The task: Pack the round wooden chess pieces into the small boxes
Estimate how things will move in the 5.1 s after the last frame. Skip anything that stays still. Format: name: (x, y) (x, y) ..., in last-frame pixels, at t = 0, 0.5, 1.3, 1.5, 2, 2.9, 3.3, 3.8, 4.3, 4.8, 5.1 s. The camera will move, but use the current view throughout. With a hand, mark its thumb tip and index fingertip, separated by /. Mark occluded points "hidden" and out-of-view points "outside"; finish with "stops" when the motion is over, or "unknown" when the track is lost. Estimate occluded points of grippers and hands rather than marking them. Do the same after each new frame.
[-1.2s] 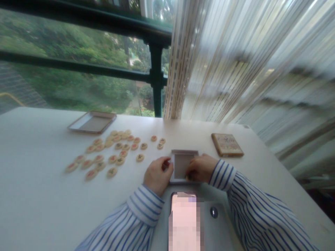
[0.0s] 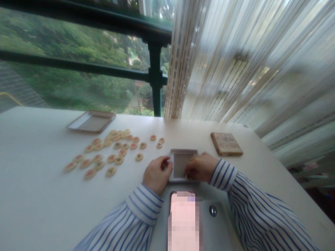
round wooden chess piece: (139, 157) (139, 157) (139, 157) (139, 157) (139, 157) (138, 158) (140, 158) (145, 158) (153, 160) (163, 163) (172, 162)
left hand: (171, 164)/(170, 159) (171, 163)/(170, 159) (171, 163)/(169, 159) (170, 163)/(169, 159) (162, 162)/(162, 161) (140, 161)/(139, 151) (140, 160)/(139, 152) (145, 160)/(144, 153) (154, 165)/(151, 156) (164, 169)/(163, 159) (171, 167)/(172, 158)
right hand: (192, 173)/(187, 174) (206, 161)/(203, 157) (200, 165)/(197, 158) (201, 163)/(199, 157) (200, 158)/(198, 158) (161, 157)/(159, 155) (159, 160)/(157, 156) (164, 157)/(161, 153) (172, 158)/(169, 154) (184, 161)/(180, 157) (189, 161)/(184, 157)

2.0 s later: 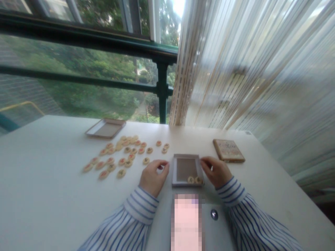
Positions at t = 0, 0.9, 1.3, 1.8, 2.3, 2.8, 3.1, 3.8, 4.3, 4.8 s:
round wooden chess piece: (146, 161) (146, 161) (147, 161) (151, 162) (159, 164) (168, 167) (176, 166) (181, 166) stops
left hand: (167, 166)/(167, 165) (147, 164)/(146, 156) (147, 164)/(146, 156) (152, 164)/(151, 157) (160, 168)/(157, 160) (169, 172)/(168, 163) (176, 171)/(176, 163) (181, 172)/(181, 164) (181, 173)/(180, 164) (179, 171)/(181, 167)
right hand: (202, 163)/(200, 163) (166, 161)/(164, 159) (164, 164)/(162, 161) (169, 162)/(166, 158) (176, 163)/(173, 159) (187, 165)/(183, 161) (192, 166)/(187, 162) (184, 166)/(181, 165) stops

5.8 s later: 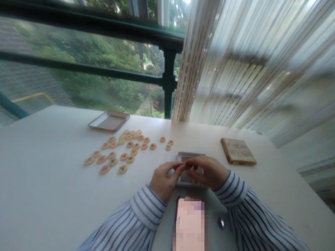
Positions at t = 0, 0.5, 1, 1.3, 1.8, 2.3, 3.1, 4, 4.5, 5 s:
round wooden chess piece: (187, 167) (187, 167) (188, 167) (188, 169) (188, 175) (187, 177) (187, 179) stops
left hand: (183, 169)/(184, 165) (182, 169)/(184, 166) (177, 164)/(177, 161) (177, 166)/(177, 161) (177, 166)/(177, 162) stops
right hand: (189, 174)/(185, 167) (190, 175)/(187, 170) (192, 174)/(188, 169) (192, 175)/(189, 171) (192, 179)/(190, 176) (191, 181)/(190, 178) (190, 182)/(190, 179) (192, 178)/(187, 180) stops

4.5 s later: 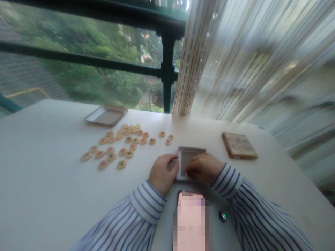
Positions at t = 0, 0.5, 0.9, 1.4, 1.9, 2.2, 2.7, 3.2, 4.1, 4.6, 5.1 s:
left hand: (178, 163)/(178, 158) (178, 163)/(178, 158) (178, 163)/(178, 158) (178, 163)/(178, 158) (178, 163)/(178, 159) (178, 163)/(178, 158) (178, 163)/(178, 158) (177, 162)/(177, 157) (167, 149)/(165, 142) (173, 139)/(170, 133) (173, 137)/(171, 133)
right hand: (192, 174)/(187, 174) (192, 174)/(187, 175) (191, 173)/(187, 174) (192, 174)/(187, 176) (192, 174)/(186, 173) (190, 177)/(186, 178) (191, 176)/(185, 177) (196, 166)/(190, 164) (196, 150)/(192, 148) (187, 140)/(183, 138) (186, 140)/(183, 138)

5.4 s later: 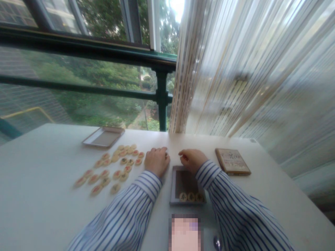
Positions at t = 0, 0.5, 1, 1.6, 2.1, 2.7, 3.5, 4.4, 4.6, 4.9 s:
round wooden chess piece: (166, 154) (166, 153) (167, 166) (175, 179) (177, 186) (180, 186) (180, 185) (177, 187) stops
left hand: (168, 155)/(167, 150) (170, 155)/(168, 146) (170, 168)/(170, 157) (176, 184)/(175, 171) (177, 192)/(178, 178) (180, 195)/(181, 181) (177, 189)/(179, 184) stops
right hand: (182, 158)/(179, 155) (186, 160)/(182, 156) (191, 169)/(186, 164) (190, 179)/(185, 175) (186, 186)/(182, 183) (183, 188)/(180, 187) (184, 186)/(181, 185) (182, 194)/(178, 187) stops

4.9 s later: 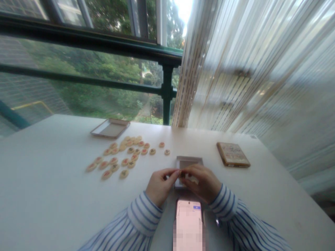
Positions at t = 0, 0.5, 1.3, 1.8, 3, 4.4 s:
round wooden chess piece: (183, 174) (182, 174) (182, 175) (181, 178) (181, 181) (181, 184)
left hand: (179, 174)/(182, 172) (178, 172)/(181, 171) (174, 172)/(175, 170) stops
right hand: (184, 181)/(180, 174) (184, 181)/(180, 175) (182, 182)/(182, 180) (181, 182)/(182, 183) (183, 180)/(180, 181) (186, 179)/(183, 179)

